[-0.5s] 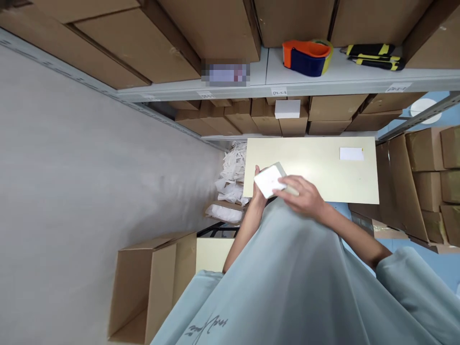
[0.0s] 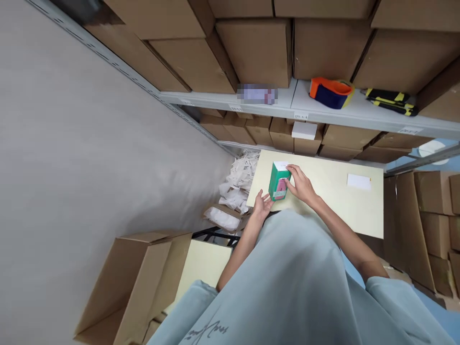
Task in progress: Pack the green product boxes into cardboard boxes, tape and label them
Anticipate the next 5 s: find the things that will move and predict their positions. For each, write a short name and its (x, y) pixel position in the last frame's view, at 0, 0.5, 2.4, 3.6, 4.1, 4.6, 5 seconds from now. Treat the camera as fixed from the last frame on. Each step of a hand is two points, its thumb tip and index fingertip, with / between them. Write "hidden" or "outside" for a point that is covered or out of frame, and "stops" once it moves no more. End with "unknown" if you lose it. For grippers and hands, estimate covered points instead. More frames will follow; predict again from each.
green product box: (279, 181) (265, 170) (269, 166) stops
brown cardboard shipping box: hidden hidden outside (281, 204) (322, 186) (321, 186) (324, 189)

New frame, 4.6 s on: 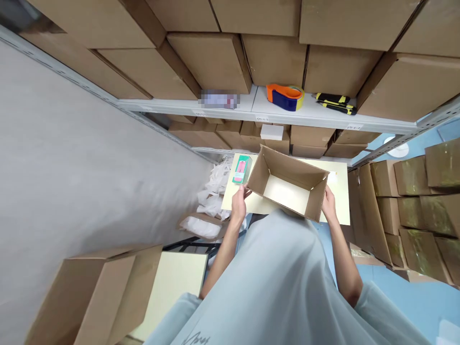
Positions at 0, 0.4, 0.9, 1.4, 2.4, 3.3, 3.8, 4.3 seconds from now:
brown cardboard shipping box: (287, 183) (288, 185) (292, 183) (292, 180) (290, 177) (286, 177) (281, 181) (278, 185)
left hand: (244, 184)/(251, 185) (251, 180)/(250, 179) (273, 188)/(273, 184) (282, 170)/(269, 148) (270, 169)/(265, 154) (268, 169)/(261, 156) (270, 147)/(270, 136) (272, 110)/(272, 96)
right hand: (321, 188)/(316, 182) (319, 189)/(319, 186) (306, 184)/(304, 179) (313, 184)/(313, 182) (315, 171)/(326, 166) (312, 170)/(316, 163) (295, 146)/(299, 130) (279, 108)/(283, 97)

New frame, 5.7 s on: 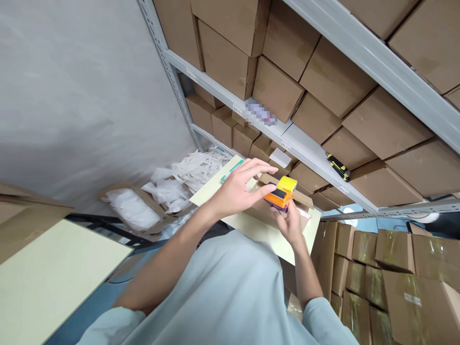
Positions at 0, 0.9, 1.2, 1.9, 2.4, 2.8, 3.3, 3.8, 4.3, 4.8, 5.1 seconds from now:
brown cardboard shipping box: (270, 209) (270, 209) (270, 209) (270, 209) (270, 209) (270, 209) (270, 209) (270, 209) (272, 197) (275, 198) (276, 197)
orange and blue tape dispenser: (281, 195) (290, 196) (294, 197) (291, 207) (280, 202) (297, 206) (291, 195) (284, 191) (278, 188) (281, 188) (284, 190)
left hand: (275, 186)/(278, 175) (274, 194)/(278, 192) (274, 197)/(272, 197) (262, 210)/(263, 208) (264, 195)/(261, 200) (249, 183)/(245, 187) (255, 184)/(251, 187) (250, 179)/(246, 183) (254, 185)/(251, 188) (260, 188)/(253, 186) (259, 185)/(253, 186)
right hand: (272, 208)/(273, 201) (288, 209)/(284, 208) (292, 207)/(288, 211) (289, 217)/(285, 218) (277, 219)/(280, 216) (299, 213)/(308, 218) (293, 198)/(301, 206) (285, 194)/(294, 203) (275, 190)/(288, 202) (277, 192)/(288, 204) (282, 196)/(293, 206)

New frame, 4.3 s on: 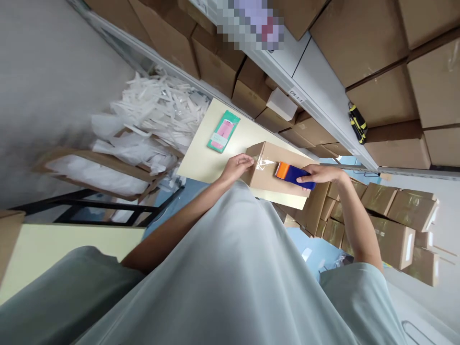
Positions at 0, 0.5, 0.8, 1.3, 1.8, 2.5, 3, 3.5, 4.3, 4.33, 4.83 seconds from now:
brown cardboard shipping box: (279, 170) (283, 171) (285, 171) (289, 171) stops
orange and blue tape dispenser: (295, 174) (298, 175) (302, 177) (347, 192) (337, 187) (320, 187) (348, 159) (333, 88) (336, 99) stops
left hand: (258, 161)/(253, 162) (267, 164)/(256, 161) (264, 160)/(256, 161) (263, 159)/(258, 160) (261, 159)/(260, 159) (266, 160)/(262, 161) (322, 162)/(329, 154) (333, 132)/(345, 107) (269, 170)/(261, 158) (272, 170)/(261, 158) (272, 161)/(265, 159)
right hand: (294, 183)/(304, 188) (296, 185)/(304, 189) (302, 189)/(309, 191) (347, 193)/(353, 201) (340, 194)/(338, 195) (318, 193)/(318, 193) (344, 172)/(346, 166) (334, 108)/(335, 100) (311, 181)/(315, 174) (310, 180)/(315, 174) (316, 178)/(303, 174)

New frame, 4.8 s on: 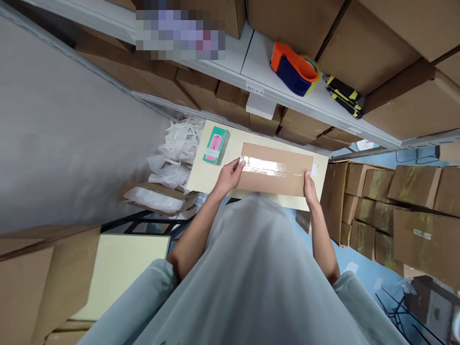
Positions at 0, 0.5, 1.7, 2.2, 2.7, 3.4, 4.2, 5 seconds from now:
brown cardboard shipping box: (275, 170) (265, 163) (264, 165) (267, 161) (267, 164) (251, 188) outside outside
left hand: (245, 161)/(246, 161) (227, 179)/(230, 169) (223, 158)/(231, 163) (245, 164)/(248, 158) (235, 171)/(229, 157) (214, 205)/(206, 194) outside outside
right hand: (307, 171)/(298, 170) (304, 184)/(294, 178) (305, 179)/(288, 178) (289, 177)/(287, 172) (298, 185)/(305, 178) (287, 211)/(287, 212) outside/(77, 308) outside

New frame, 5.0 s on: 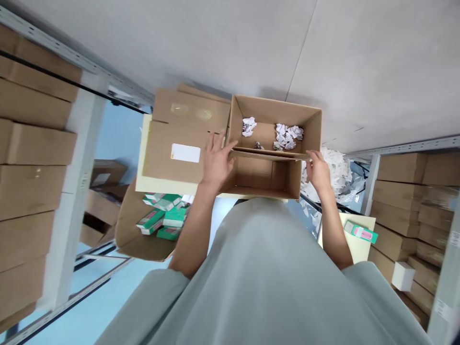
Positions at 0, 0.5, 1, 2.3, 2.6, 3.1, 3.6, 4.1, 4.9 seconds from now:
crumpled paper ball: (259, 146) (259, 146) hidden (294, 180) stops
crumpled paper ball: hidden hidden hidden hidden hidden (292, 193) (272, 173) stops
crumpled paper ball: hidden hidden hidden hidden (255, 133) (255, 133) (266, 141) (265, 125) (256, 167)
right hand: (309, 162)/(304, 155) (296, 149)/(296, 144) unknown

